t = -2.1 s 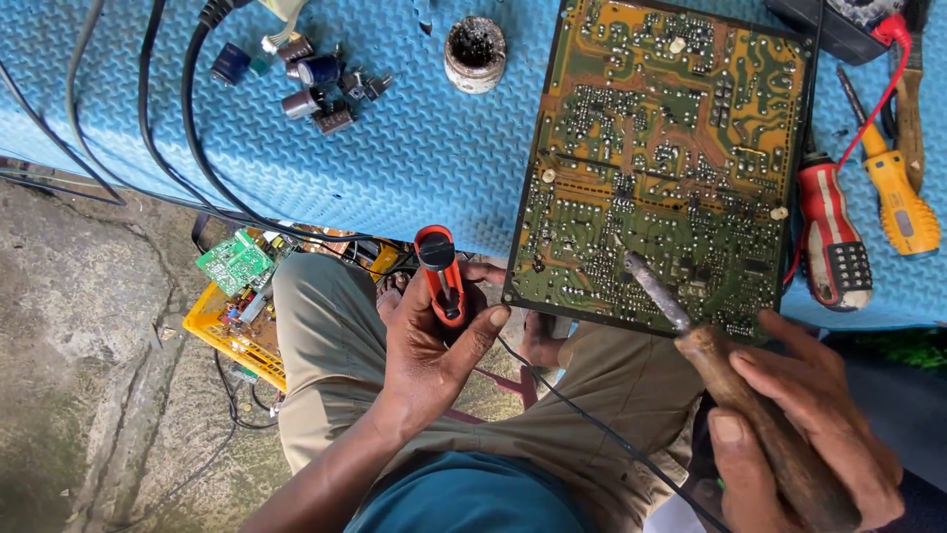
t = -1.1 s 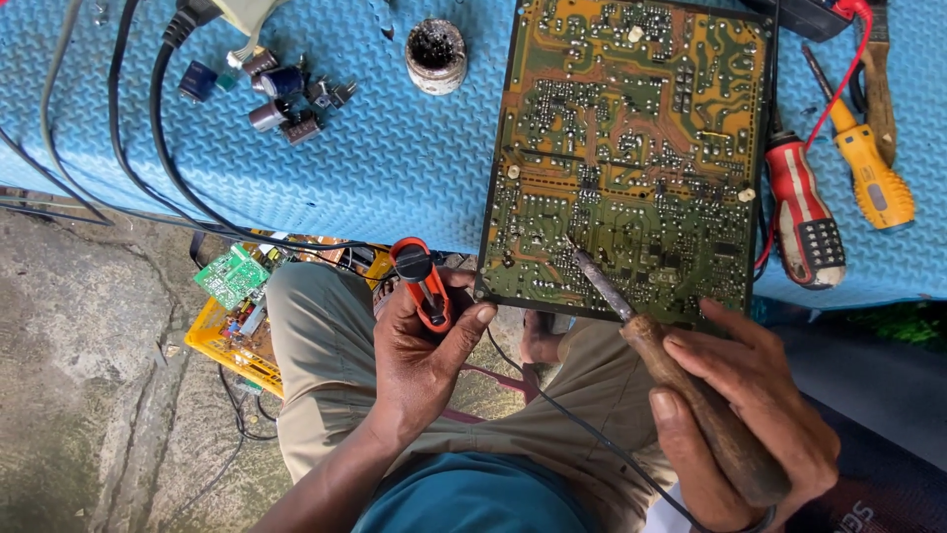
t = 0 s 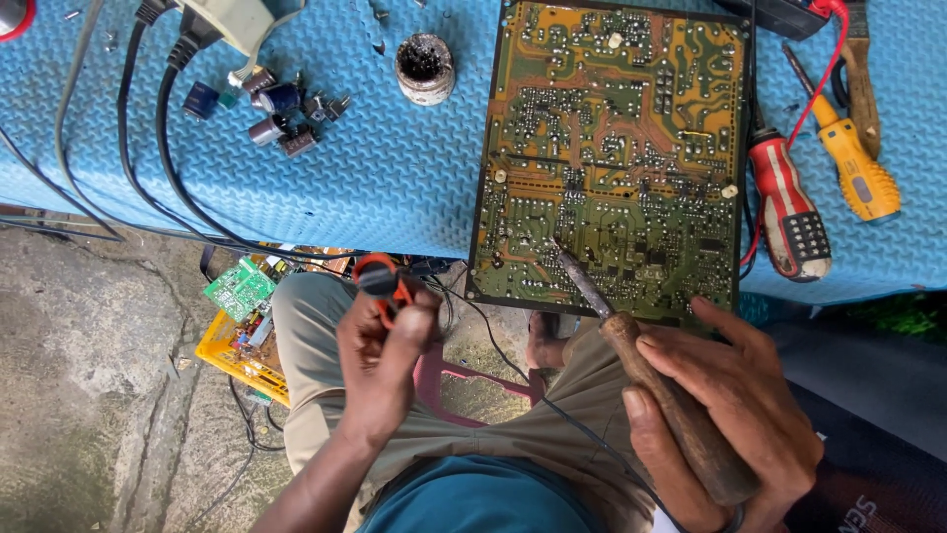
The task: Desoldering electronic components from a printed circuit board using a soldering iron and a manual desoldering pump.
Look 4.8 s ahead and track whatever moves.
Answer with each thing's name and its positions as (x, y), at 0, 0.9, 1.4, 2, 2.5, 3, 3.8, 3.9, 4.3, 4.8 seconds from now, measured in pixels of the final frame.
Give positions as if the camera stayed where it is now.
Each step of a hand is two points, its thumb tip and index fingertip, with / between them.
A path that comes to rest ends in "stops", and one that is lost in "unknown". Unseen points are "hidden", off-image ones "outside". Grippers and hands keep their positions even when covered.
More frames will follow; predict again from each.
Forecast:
wooden-handled soldering iron: (648, 366) (651, 366) (654, 365) (707, 410) (679, 384) (691, 368) (679, 375) (669, 380) (644, 365) (657, 349)
red and black desoldering pump: (388, 293) (304, 329) (479, 206) (654, 304) (259, 280) (537, 246) (484, 341) (455, 349) (422, 311) (424, 308)
left hand: (421, 311)/(429, 310) (413, 295)/(347, 247) (539, 249)/(514, 105) (642, 321)/(666, 257) (297, 304)/(203, 191) (505, 262)/(551, 215) (527, 349)/(518, 336) (494, 347)/(484, 338) (462, 311)/(439, 288) (468, 307)/(452, 294)
right hand: (637, 390)/(646, 355) (641, 394)/(654, 360) (645, 395)/(656, 360) (693, 415)/(720, 387) (676, 408)/(684, 368) (686, 387)/(704, 349) (675, 402)/(684, 358) (666, 405)/(677, 360) (639, 388)/(654, 343) (657, 373)/(665, 326)

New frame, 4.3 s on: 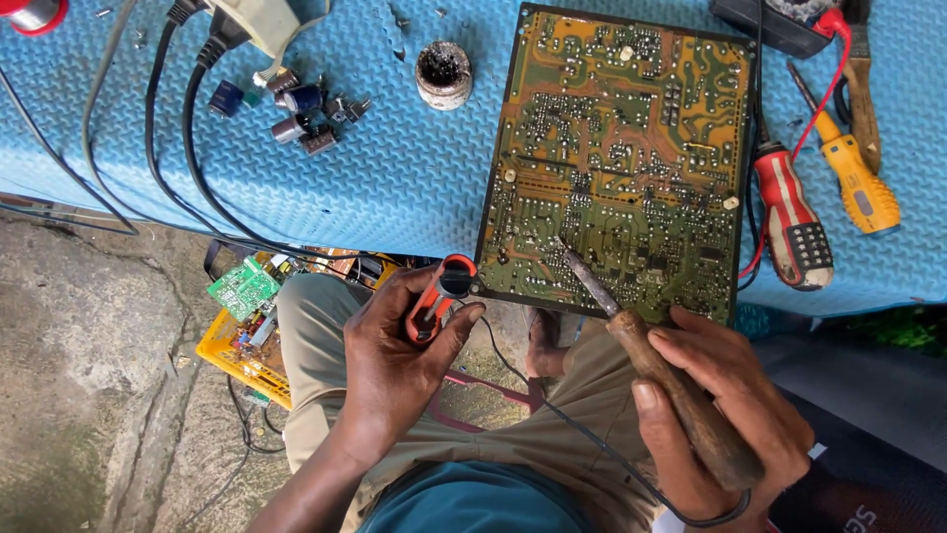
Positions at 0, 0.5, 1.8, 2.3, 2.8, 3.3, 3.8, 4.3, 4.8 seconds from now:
wooden-handled soldering iron: (654, 360) (667, 345) (671, 350) (672, 352) (702, 374) (675, 368) (665, 345) (666, 336) (669, 331)
red and black desoldering pump: (436, 305) (438, 302) (467, 192) (526, 167) (613, 190) (251, 260) (404, 280) stops
left hand: (475, 306)/(453, 283) (481, 302)/(466, 289) (537, 235)/(477, 83) (581, 225)/(538, 68) (623, 254)/(643, 135) (302, 279)/(163, 155) (471, 307)/(426, 265) (476, 302)/(438, 277) (478, 301)/(442, 273)
right hand: (649, 381)/(664, 338) (667, 368)/(675, 322) (665, 379)/(674, 328) (668, 378)/(673, 331) (700, 399)/(707, 352) (672, 389)/(683, 341) (662, 360)/(669, 316) (661, 355)/(668, 313) (666, 354)/(669, 308)

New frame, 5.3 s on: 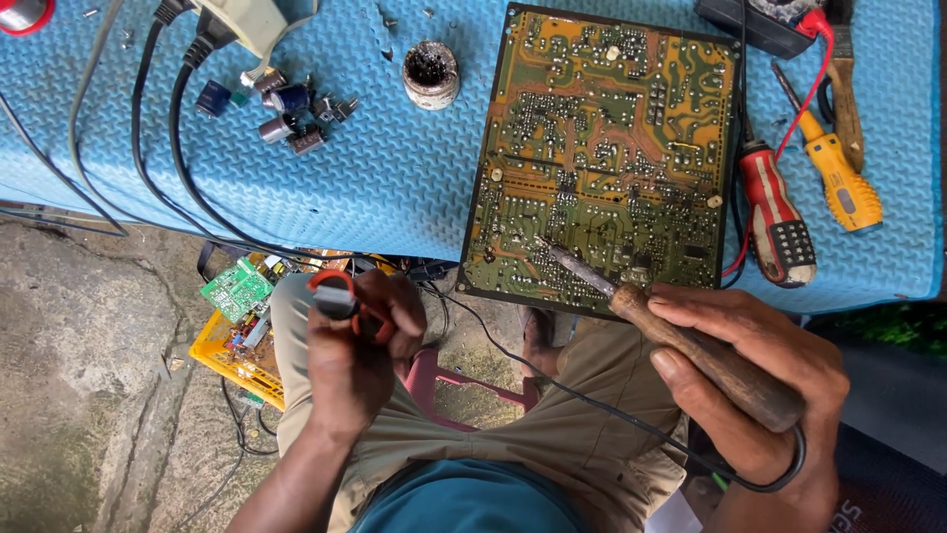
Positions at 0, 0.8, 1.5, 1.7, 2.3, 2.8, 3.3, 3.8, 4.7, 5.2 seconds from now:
wooden-handled soldering iron: (663, 329) (666, 328) (667, 332) (688, 352) (695, 363) (734, 365) (718, 358) (724, 372) (921, 248) outside
red and black desoldering pump: (348, 303) (324, 263) (481, 204) (532, 214) (259, 283) (356, 297) (397, 277) (398, 279) (456, 225) (442, 154)
large green and orange circuit board: (601, 163) (601, 163) (601, 163) (601, 163) (601, 163) (601, 163) (601, 163) (601, 163) (650, 128) (670, 106)
left hand: (385, 303)/(407, 329) (420, 284)/(390, 195) (536, 243)/(528, 125) (571, 259)/(577, 247) (311, 298)/(270, 224) (408, 312)/(400, 273) (435, 299)/(434, 266) (441, 304)/(439, 271) (500, 210)/(495, 201) (522, 168)/(464, 203)
right hand: (662, 352)/(666, 306) (662, 349)/(666, 306) (661, 352)/(665, 313) (689, 378)/(688, 333) (690, 387)/(696, 336) (735, 380)/(753, 343) (708, 375)/(733, 334) (716, 388)/(738, 350) (807, 268)/(917, 269) (854, 236)/outside

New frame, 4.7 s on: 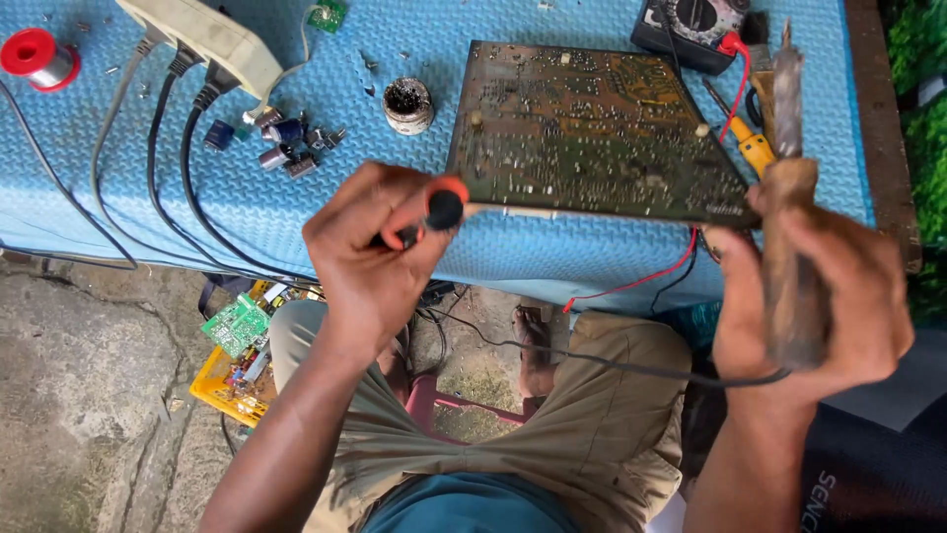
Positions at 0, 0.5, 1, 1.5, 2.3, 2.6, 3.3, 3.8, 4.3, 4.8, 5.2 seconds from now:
wooden-handled soldering iron: (790, 204) (815, 165) (672, 298) (657, 352) (637, 344) (638, 344) stops
red and black desoldering pump: (422, 216) (405, 157) (417, 293) (396, 315) (411, 315) (409, 314) (413, 320) (409, 322) (394, 370) (415, 356) (508, 185)
large green and orange circuit board: (589, 136) (599, 116) (560, 171) stops
left hand: (457, 201)/(453, 196) (472, 166)/(426, 196) (444, 285)/(418, 314) (440, 320)/(427, 314) (450, 312)/(444, 306) (447, 312)/(445, 309) (444, 320)/(446, 308) (429, 331)/(441, 310) (372, 390)/(439, 404) (422, 367)/(441, 372) (550, 234)/(540, 134)
right hand: (713, 232)/(790, 221) (732, 197)/(815, 168) (635, 309)/(661, 309) (633, 364)/(663, 335) (619, 352)/(635, 329) (620, 348)/(636, 325) (630, 346)/(644, 326) stops

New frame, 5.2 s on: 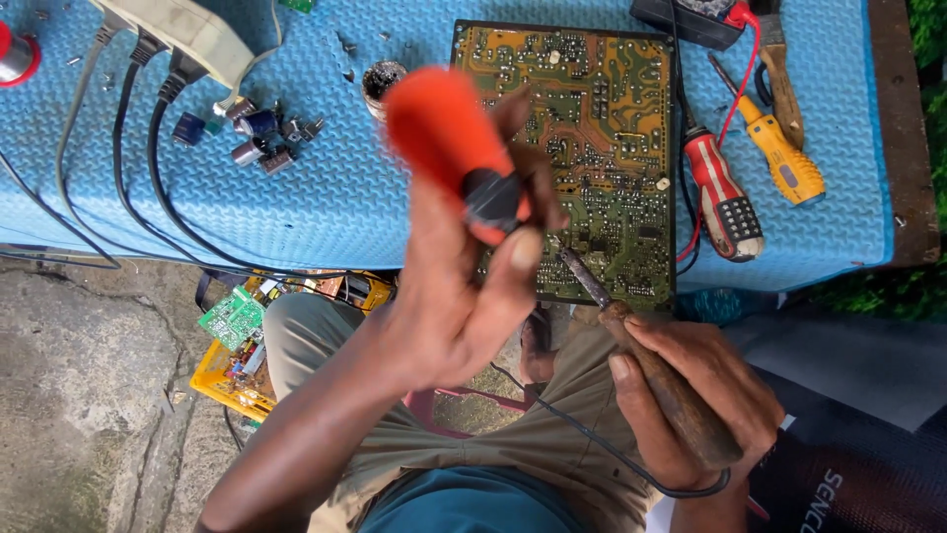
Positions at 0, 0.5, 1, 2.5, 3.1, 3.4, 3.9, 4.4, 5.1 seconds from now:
wooden-handled soldering iron: (641, 348) (646, 348) (686, 385) (655, 331) (657, 333) (656, 336) (658, 333) (766, 404) (498, 170)
red and black desoldering pump: (481, 185) (559, 151) (656, 174) (338, 328) (315, 306) (430, 207) (531, 174) (550, 141) (252, 359)
left hand: (531, 239)/(515, 125) (584, 211)/(593, 119) (631, 238)/(645, 137) (307, 357)/(386, 361) (322, 322)/(365, 326) (504, 237)/(479, 135) (568, 229)/(561, 116) (579, 204)/(616, 107) (271, 358)/(263, 327)
right hand: (626, 356)/(636, 330) (626, 356)/(639, 330) (672, 391)/(663, 404) (643, 339)/(660, 320) (638, 342)/(664, 317) (639, 346)/(665, 319) (640, 346)/(666, 316) (748, 415)/(807, 397) (477, 185)/(499, 142)

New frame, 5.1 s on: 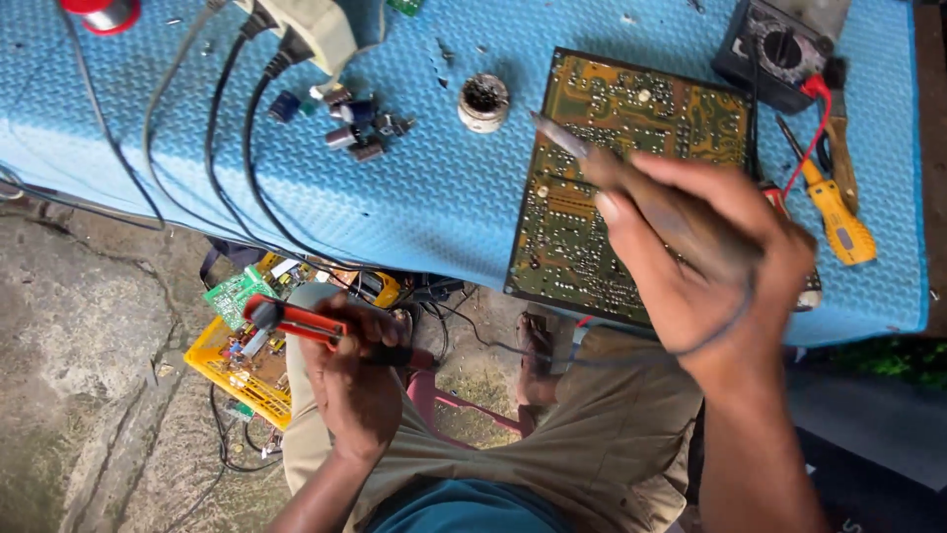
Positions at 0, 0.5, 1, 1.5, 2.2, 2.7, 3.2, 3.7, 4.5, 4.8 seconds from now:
wooden-handled soldering iron: (633, 188) (546, 83) (561, 65) (581, 81) (769, 369) (736, 361) (736, 366) (732, 367) stops
red and black desoldering pump: (333, 335) (340, 351) (359, 352) (373, 360) (422, 359) (425, 357) (426, 355) (426, 357) (433, 364) (433, 364)
left hand: (352, 337)/(346, 305) (357, 360)/(363, 327) (372, 357)/(383, 325) (384, 365)/(392, 334) (437, 367)/(445, 343) (445, 369)/(453, 347) (443, 371)/(451, 346) (441, 371)/(451, 347) (437, 377)/(461, 362) (438, 377)/(462, 362)
right hand: (607, 199)/(641, 163) (512, 92)/(531, 76) (522, 71)/(543, 66) (544, 91)/(562, 68) (766, 371)/(786, 355) (727, 359)/(752, 336) (725, 364)/(751, 347) (719, 365)/(753, 343) stops

